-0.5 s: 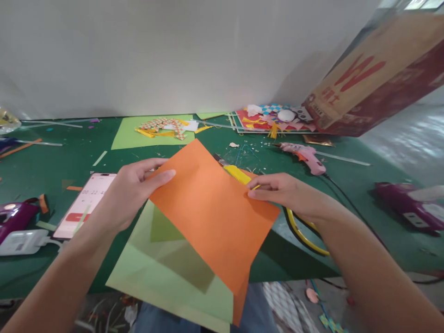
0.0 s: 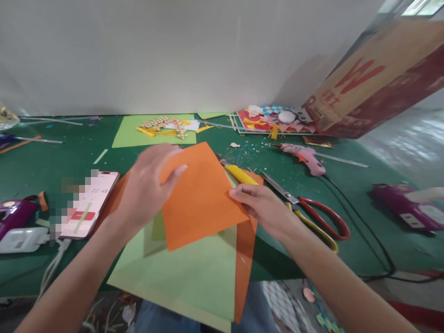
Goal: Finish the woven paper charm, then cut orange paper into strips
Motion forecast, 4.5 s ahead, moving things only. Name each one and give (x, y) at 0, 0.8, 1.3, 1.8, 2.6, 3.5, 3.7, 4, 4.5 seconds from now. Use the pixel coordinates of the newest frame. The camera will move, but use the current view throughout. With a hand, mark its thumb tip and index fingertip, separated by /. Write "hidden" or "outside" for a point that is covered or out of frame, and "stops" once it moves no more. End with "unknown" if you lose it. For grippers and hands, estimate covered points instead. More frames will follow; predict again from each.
orange paper sheet: (200, 196) (189, 192) (187, 183) (187, 181) (189, 191) stops
left hand: (184, 166)/(184, 151) (208, 229)/(209, 203) unknown
right hand: (227, 191)/(239, 202) (216, 189)/(212, 192) (173, 216)/(168, 194) (163, 206)/(151, 202) (238, 170)/(238, 166) (235, 177)/(237, 168) (238, 176)/(237, 171) (239, 173)/(239, 171) (250, 183)/(246, 177)

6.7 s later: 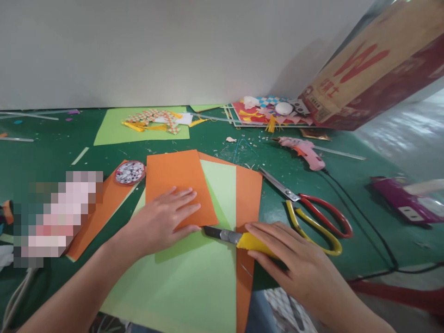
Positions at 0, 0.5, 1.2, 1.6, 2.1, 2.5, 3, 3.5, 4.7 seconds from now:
yellow utility knife: (250, 242) (240, 247) (235, 246) (239, 247) (236, 240) (239, 242) (240, 241) (242, 244) (238, 226)
left hand: (199, 228)/(199, 205) (202, 220)/(197, 205) (199, 218)/(209, 202) stops
right hand: (254, 245)/(243, 229) (250, 255)/(236, 234) (245, 253)/(230, 234) (251, 255)/(234, 236) (247, 248)/(233, 231) (251, 249)/(236, 234) (250, 248)/(236, 234) (254, 252)/(240, 241) (246, 229)/(233, 217)

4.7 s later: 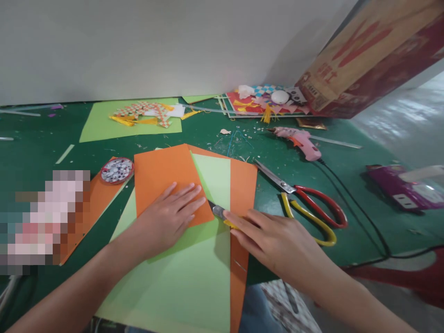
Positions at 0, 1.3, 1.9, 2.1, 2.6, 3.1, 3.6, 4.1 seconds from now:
yellow utility knife: (230, 222) (254, 235) (255, 245) (254, 245) (252, 242) (253, 249) (232, 214) (226, 206)
left hand: (191, 215)/(204, 200) (197, 227)/(204, 200) (196, 224)/(205, 199) (199, 230)/(206, 199) (198, 228)/(203, 199) (198, 229)/(204, 199) (196, 229)/(202, 198) (199, 204)/(197, 193)
right hand: (238, 226)/(225, 213) (265, 241)/(245, 228) (266, 248)/(246, 239) (264, 248)/(245, 239) (264, 245)/(245, 235) (265, 249)/(244, 243) (238, 219)/(225, 209) (228, 211)/(217, 199)

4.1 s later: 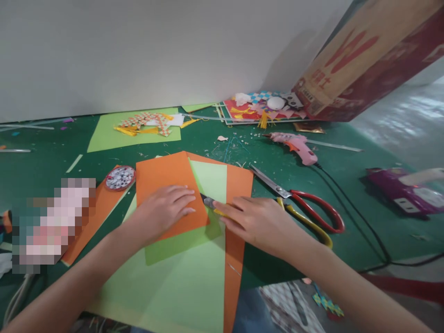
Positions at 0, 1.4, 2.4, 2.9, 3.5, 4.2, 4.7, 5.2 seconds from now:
orange paper sheet: (170, 194) (170, 196) (170, 212) (171, 212) (171, 213) (171, 222) stops
yellow utility knife: (221, 212) (212, 196) (216, 210) (214, 201) (213, 191) (213, 192) (208, 183) (208, 178)
left hand: (195, 210)/(195, 199) (199, 206)/(198, 181) (198, 207)/(196, 181) stops
right hand: (223, 216)/(214, 204) (215, 201)/(208, 191) (219, 216)/(209, 203) (215, 207)/(209, 195) (212, 197)/(208, 187) (213, 198)/(207, 188) (210, 187)/(204, 178) (210, 182)/(205, 174)

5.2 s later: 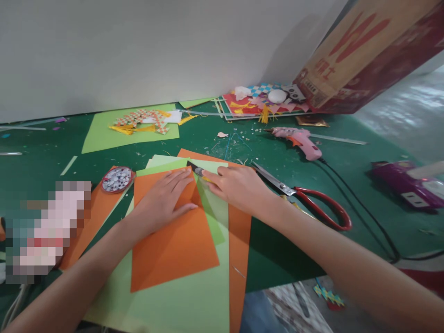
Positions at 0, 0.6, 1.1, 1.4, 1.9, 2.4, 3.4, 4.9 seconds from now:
orange paper sheet: (171, 225) (169, 227) (167, 232) (165, 232) (163, 225) (169, 184) (181, 185) (181, 220)
yellow utility knife: (208, 179) (224, 163) (239, 175) stops
left hand: (198, 205)/(195, 179) (170, 186)/(184, 173) (150, 193)/(168, 164) (148, 196)/(169, 175) (152, 196)/(168, 174) (127, 180)/(143, 146) (168, 186)/(174, 184) (188, 201)/(195, 194)
right hand: (211, 182)/(205, 173) (213, 185)/(207, 170) (198, 279)/(187, 238) (200, 275)/(195, 250) (209, 226)/(197, 232) (205, 127)/(209, 135) (201, 143)/(183, 162) (166, 180)/(173, 179)

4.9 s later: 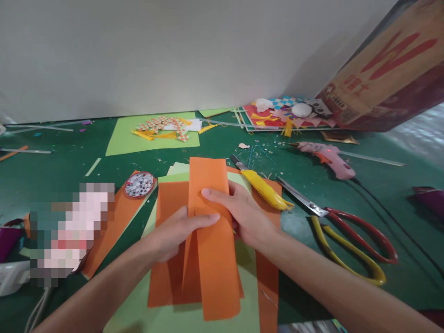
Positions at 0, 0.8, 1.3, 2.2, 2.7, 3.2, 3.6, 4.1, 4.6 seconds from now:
orange paper sheet: (214, 233) (212, 230) (212, 228) (212, 227) (197, 205) (199, 207) (199, 211) (196, 210) (191, 205)
left hand: (224, 214)/(225, 205) (227, 211)/(240, 226) (226, 210)/(241, 224) (214, 206)/(228, 214) (196, 184)/(206, 182) (198, 184)/(210, 186) (197, 184)/(209, 186) (194, 182)/(207, 183) (190, 179)/(205, 178)
right hand: (200, 190)/(203, 187) (204, 187)/(211, 201) (204, 187)/(212, 200) (203, 187)/(211, 200) (217, 167)/(221, 188) (199, 190)/(223, 205) (200, 191)/(224, 208) (201, 189)/(231, 206) (198, 193)/(213, 217)

